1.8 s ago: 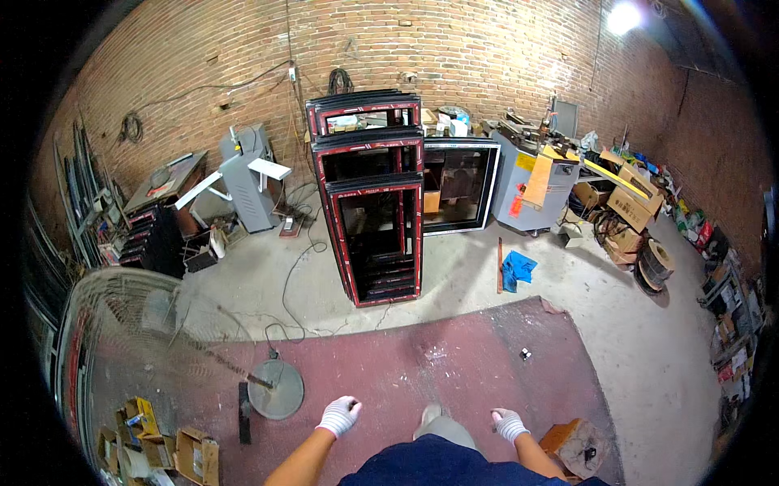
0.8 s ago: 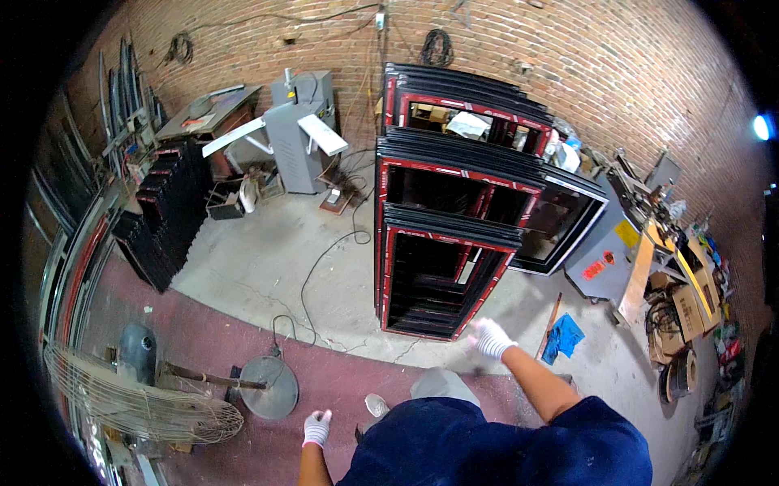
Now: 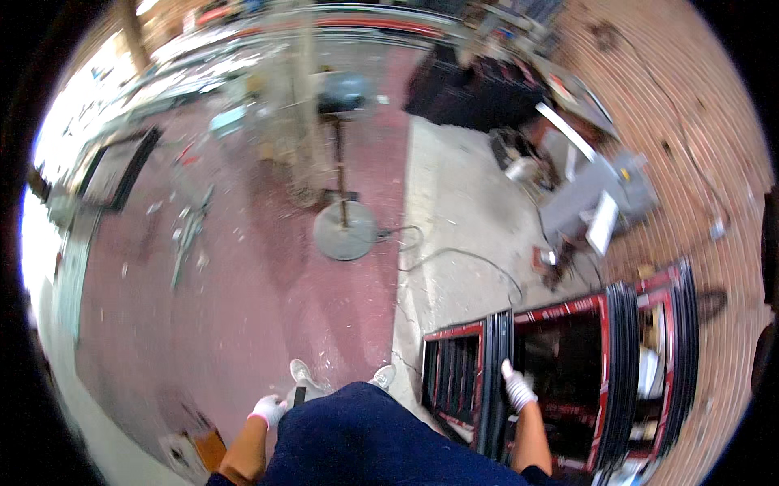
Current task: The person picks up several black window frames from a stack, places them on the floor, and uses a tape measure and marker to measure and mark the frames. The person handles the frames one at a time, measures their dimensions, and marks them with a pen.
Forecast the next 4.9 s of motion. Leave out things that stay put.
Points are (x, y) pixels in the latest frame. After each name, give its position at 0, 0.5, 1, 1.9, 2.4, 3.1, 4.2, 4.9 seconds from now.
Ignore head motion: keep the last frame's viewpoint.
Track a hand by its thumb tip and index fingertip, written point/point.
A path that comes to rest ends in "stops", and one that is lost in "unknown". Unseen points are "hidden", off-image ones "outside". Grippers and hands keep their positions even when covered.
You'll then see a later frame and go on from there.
small black window frames with red tape: (472, 379) (387, 356) (255, 338) (105, 326) (87, 349) (61, 271) (121, 182) (130, 183)
left hand: (287, 402)/(282, 401) (275, 424)/(277, 423) (207, 383)/(232, 379) unknown
right hand: (504, 360)/(504, 373) (367, 387)/(387, 391) (176, 419)/(204, 419) (114, 193)/(115, 205) (110, 203)/(111, 208) (81, 286)/(75, 276) (77, 209)/(86, 203) (86, 206)/(96, 200)

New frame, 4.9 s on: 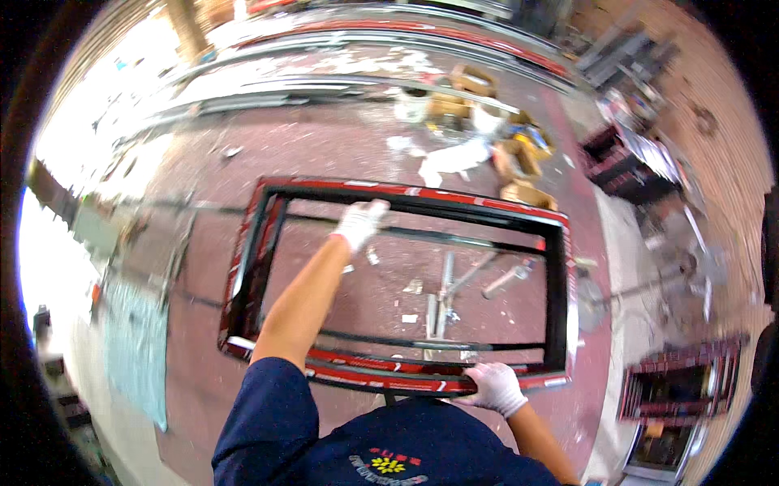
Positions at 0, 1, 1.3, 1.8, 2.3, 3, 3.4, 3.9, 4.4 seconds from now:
small black window frames with red tape: (399, 282) (391, 272) (394, 282) (385, 265) stops
left hand: (386, 207)/(382, 214) (355, 377)/(346, 344) (366, 408)/(348, 392) outside (323, 456)/(320, 453) (504, 448)/(500, 441) (531, 421)/(525, 414) (620, 374)/(617, 369) (613, 385)/(607, 382)
right hand: (455, 402)/(472, 377) (476, 381)/(491, 362) (479, 384)/(491, 363) (487, 429)/(488, 417) (487, 477)/(488, 471) outside (569, 482)/(560, 485) (568, 479)/(560, 481) (645, 437)/(639, 440)

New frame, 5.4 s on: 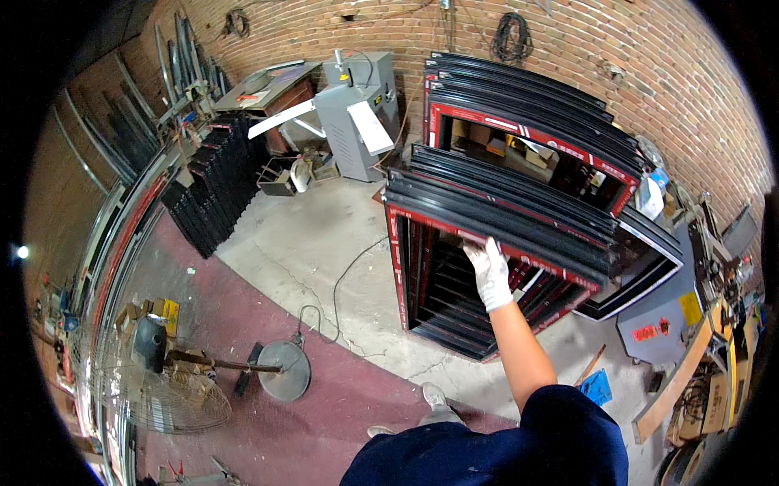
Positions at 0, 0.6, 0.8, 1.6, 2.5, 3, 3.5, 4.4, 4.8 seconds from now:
large black window frames with red tape: (481, 270) (464, 341) (428, 361) outside hidden hidden hidden hidden hidden
left hand: (350, 481)/(346, 483) outside outside outside unknown
right hand: (490, 238)/(484, 229) (440, 375)/(431, 353) (426, 412)/(408, 387) unknown

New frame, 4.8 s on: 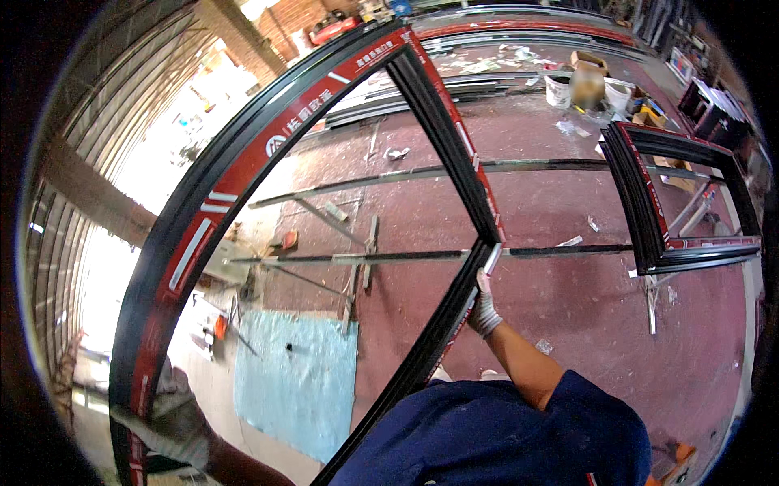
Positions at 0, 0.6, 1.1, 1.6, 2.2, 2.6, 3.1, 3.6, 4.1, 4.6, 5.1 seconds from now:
large black window frames with red tape: (310, 273) (359, 197) (396, 209) (412, 210) (590, 218) stops
left hand: (119, 405)/(126, 362) (329, 128)/(335, 129) (397, 148)/(403, 153) (411, 177)/(410, 181) (544, 271)/(547, 257) (682, 256)/(690, 253) unknown
right hand: (483, 271)/(462, 276) (523, 305)/(521, 309) (527, 286)/(518, 306) (505, 280)/(518, 303) (578, 379)/(581, 380) (625, 406)/(623, 407) (616, 461)/(608, 464) (714, 426)/(710, 429) (713, 421)/(707, 425) unknown

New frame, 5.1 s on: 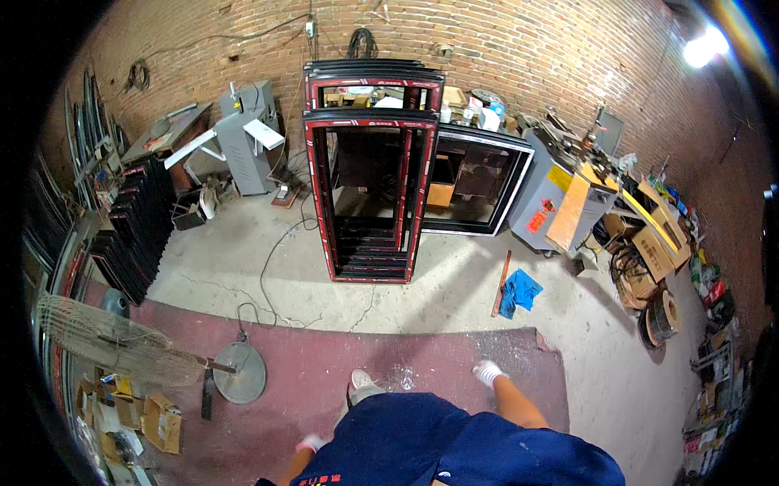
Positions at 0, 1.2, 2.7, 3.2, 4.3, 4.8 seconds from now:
large black window frames with red tape: (370, 197) (352, 181) (261, 481) hidden hidden hidden
left hand: (330, 437)/(324, 441) (365, 370)/(368, 377) outside unknown
right hand: (471, 370)/(472, 367) (358, 136)/(347, 140) (299, 480)/outside unknown

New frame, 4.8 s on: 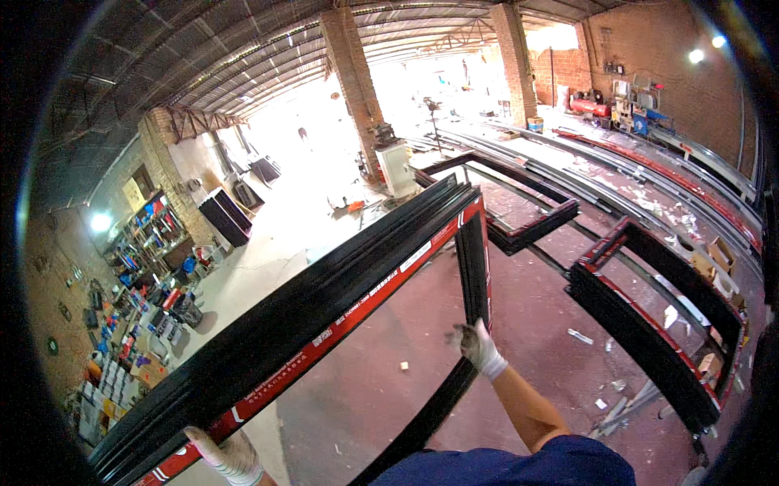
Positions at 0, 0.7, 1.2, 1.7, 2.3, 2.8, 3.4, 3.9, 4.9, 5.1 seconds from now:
large black window frames with red tape: (323, 371) (315, 227) (367, 171) (418, 142) (480, 158) (493, 180) (496, 189) (484, 188) stops
left hand: (182, 427)/(171, 390) (217, 225)/(215, 221) (276, 152)/(281, 149) (340, 104)/(346, 103) (467, 110)/(470, 113) (505, 142)/(508, 147) (509, 156)/(512, 161) (480, 174)/(484, 181) (454, 191)/(460, 197) (459, 193)/(464, 192)
right hand: (483, 317)/(457, 324) (404, 304)/(391, 313) (417, 238)/(404, 242) (444, 218)/(439, 217) (473, 212)/(475, 219) (473, 203)/(471, 218) (481, 208)/(477, 224) (480, 202)/(480, 205) (456, 251)/(465, 250) (412, 302)/(412, 313)

